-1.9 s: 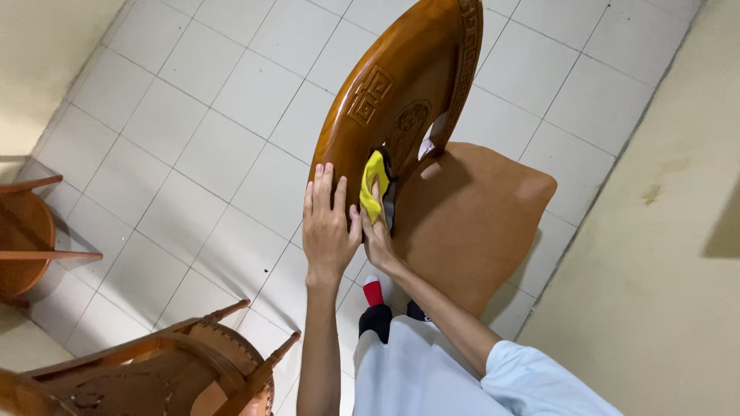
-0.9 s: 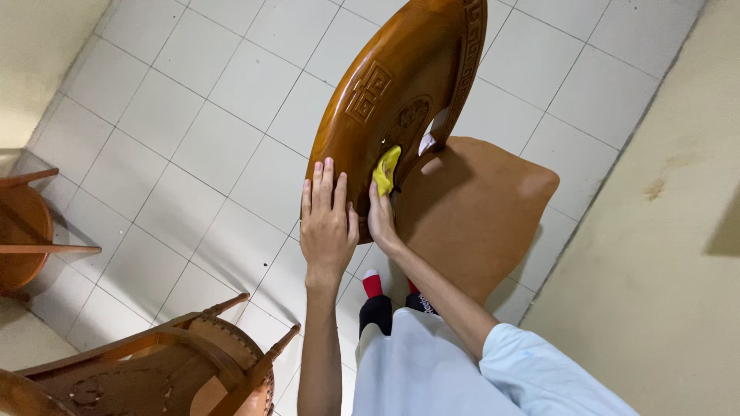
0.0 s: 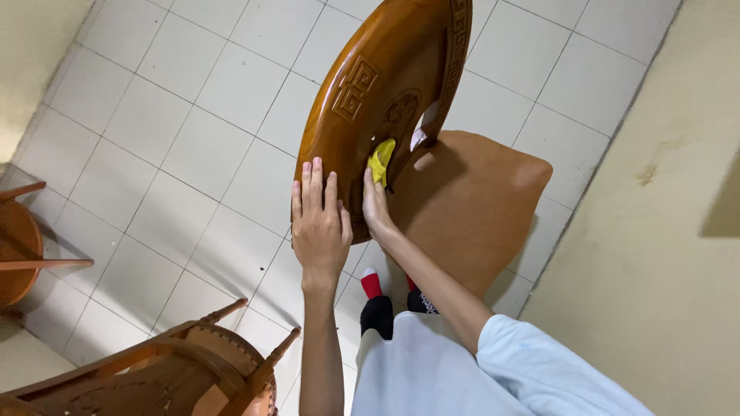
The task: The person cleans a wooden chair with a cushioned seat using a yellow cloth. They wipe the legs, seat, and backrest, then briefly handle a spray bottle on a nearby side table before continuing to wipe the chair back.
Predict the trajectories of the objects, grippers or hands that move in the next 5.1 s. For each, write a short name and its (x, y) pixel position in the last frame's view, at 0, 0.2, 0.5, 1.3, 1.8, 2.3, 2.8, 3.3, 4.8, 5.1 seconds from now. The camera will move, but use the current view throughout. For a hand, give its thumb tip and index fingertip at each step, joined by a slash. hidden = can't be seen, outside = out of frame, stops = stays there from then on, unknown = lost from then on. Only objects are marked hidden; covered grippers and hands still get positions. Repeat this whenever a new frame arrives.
yellow cloth: (382, 162) (371, 164) (372, 171) (374, 173) (383, 157) (378, 157) (385, 152) (363, 174) (389, 170) (383, 168)
left hand: (336, 202)/(331, 172) (338, 203)/(331, 171) (341, 203)/(332, 170) (341, 206)/(332, 172) (339, 205)/(333, 172) (338, 207)/(332, 172) (339, 198)/(334, 171) (343, 169)/(341, 138) stops
right hand: (371, 170)/(370, 164) (361, 181)/(365, 166) (361, 192)/(371, 166) (363, 195)/(375, 169) (371, 161)/(371, 153) (367, 174)/(368, 160) (374, 162)/(372, 160) (356, 206)/(359, 177) (385, 171)/(376, 172) (377, 167)/(374, 162)

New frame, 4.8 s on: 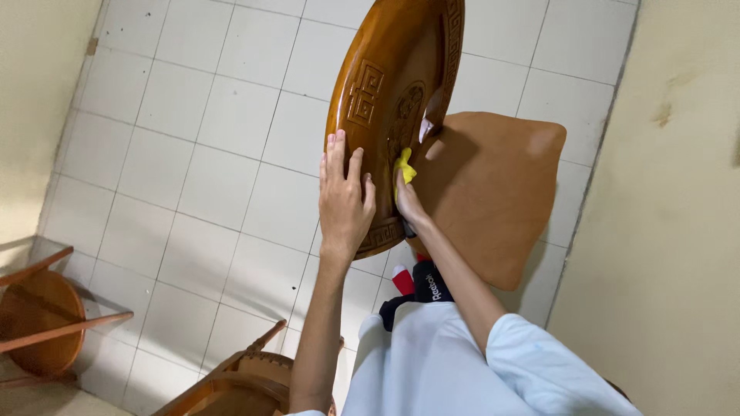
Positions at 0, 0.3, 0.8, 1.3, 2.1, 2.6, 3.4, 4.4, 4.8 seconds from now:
yellow cloth: (404, 169) (399, 168) (402, 159) (390, 156) (404, 157) (404, 151) (395, 162) (390, 152) (403, 126)
left hand: (364, 176)/(357, 150) (364, 179)/(358, 151) (364, 177)/(357, 149) (368, 176)/(360, 147) (367, 176)/(358, 149) (368, 178)/(358, 151) (369, 175)/(363, 148) (358, 181)/(359, 154) (372, 165)/(369, 130)
right hand: (401, 171)/(390, 174) (393, 168)/(388, 165) (395, 164)/(392, 157) (385, 170)/(383, 155) (398, 164)/(392, 158) (400, 159)/(400, 154) (395, 161)/(387, 168) (379, 154)/(374, 149) (396, 143)/(396, 134)

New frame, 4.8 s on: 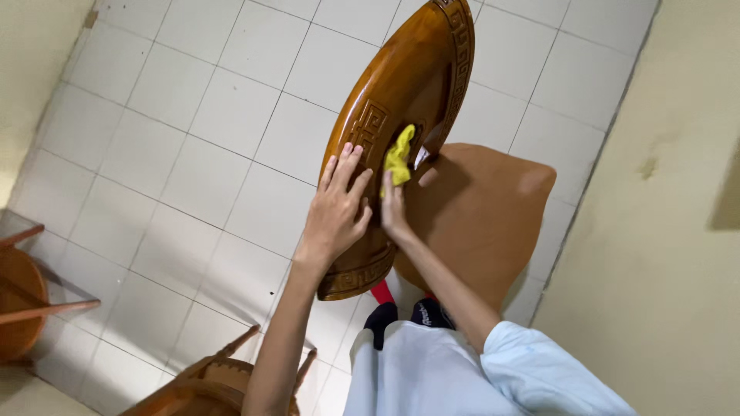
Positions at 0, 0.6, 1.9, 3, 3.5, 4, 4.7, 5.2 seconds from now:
yellow cloth: (399, 157) (401, 179) (388, 184) (395, 175) (392, 176) (403, 173) (391, 171) (399, 177)
left hand: (364, 202)/(365, 168) (367, 195)/(366, 170) (370, 191)/(366, 171) (361, 197)/(361, 169) (372, 213)/(366, 184) (366, 215)/(365, 185) (362, 217)/(365, 186) (369, 213)/(362, 186)
right hand: (390, 173)/(391, 163) (391, 186)/(386, 183) (378, 208)/(378, 184) (390, 181)/(392, 171) (385, 188)/(383, 179) (396, 182)/(392, 172) (384, 185)/(383, 177) (394, 187)/(394, 179)

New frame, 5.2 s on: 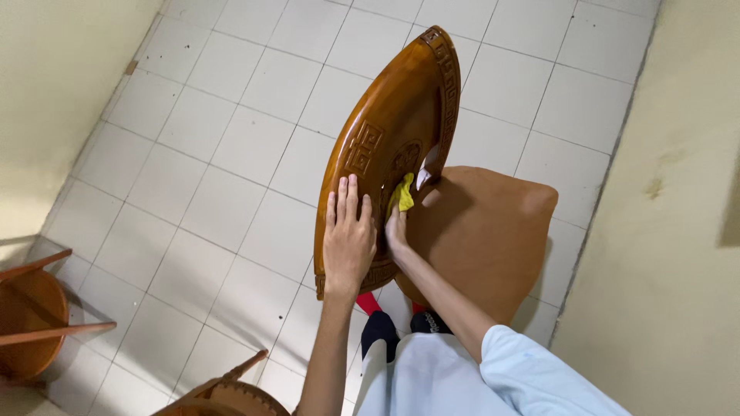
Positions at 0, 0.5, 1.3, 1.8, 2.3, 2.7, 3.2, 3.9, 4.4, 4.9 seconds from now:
yellow cloth: (404, 193) (389, 196) (398, 189) (388, 190) (392, 184) (396, 163) (390, 178) (404, 148) (422, 125) (383, 189)
left hand: (371, 217)/(364, 193) (369, 216)/(366, 192) (366, 217)/(366, 193) (369, 215)/(366, 191) (368, 217)/(364, 195) (369, 216)/(366, 193) (371, 181)/(374, 154) (370, 180)/(370, 149) (368, 176)/(370, 146) (369, 174)/(371, 148)
right hand: (398, 202)/(400, 195) (386, 206)/(382, 200) (391, 200)/(396, 188) (379, 209)/(376, 193) (382, 206)/(379, 191) (387, 178)/(378, 186) (377, 200)/(384, 178) (389, 167)/(405, 146) (405, 143)/(406, 137) (373, 213)/(390, 183)

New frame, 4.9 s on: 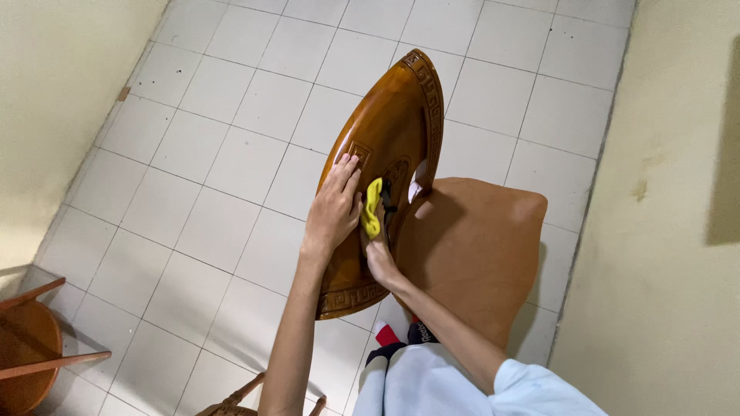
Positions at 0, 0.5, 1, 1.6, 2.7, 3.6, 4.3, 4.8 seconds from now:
yellow cloth: (372, 207) (374, 209) (375, 201) (384, 214) stops
left hand: (357, 193)/(357, 168) (355, 195)/(355, 169) (356, 194)/(357, 171) (355, 192)/(357, 169) (362, 245)/(351, 216) (359, 240)/(350, 218) stops
right hand: (364, 230)/(379, 200) (365, 239)/(366, 224) (364, 225)/(375, 199) (377, 234)/(378, 217) (381, 232)/(377, 223) (381, 224)/(377, 220) (384, 226)/(383, 220) (380, 226)/(378, 223)

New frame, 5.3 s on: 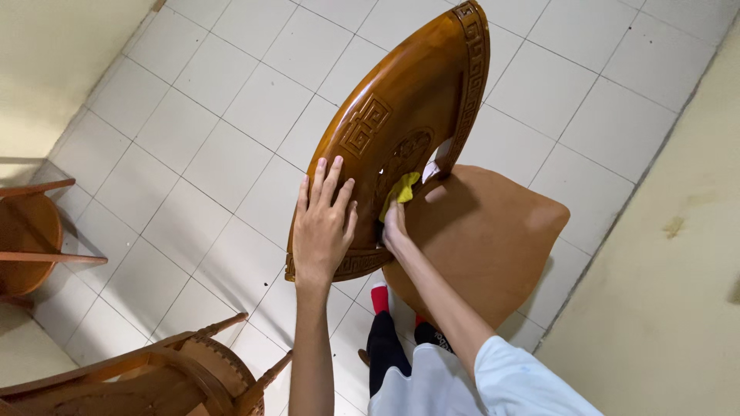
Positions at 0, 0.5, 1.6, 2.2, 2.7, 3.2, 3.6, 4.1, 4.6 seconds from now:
yellow cloth: (401, 191) (403, 190) (404, 178) (387, 178) (408, 177) (383, 174) (394, 180) (397, 187) (403, 180)
right hand: (395, 193)/(392, 188) (394, 197)/(393, 188) (393, 195)/(398, 187) (372, 201)/(375, 183) (397, 189)/(398, 181) (369, 201)/(380, 181) (382, 201)/(381, 190) (394, 196)/(395, 196) (392, 191)/(395, 188)

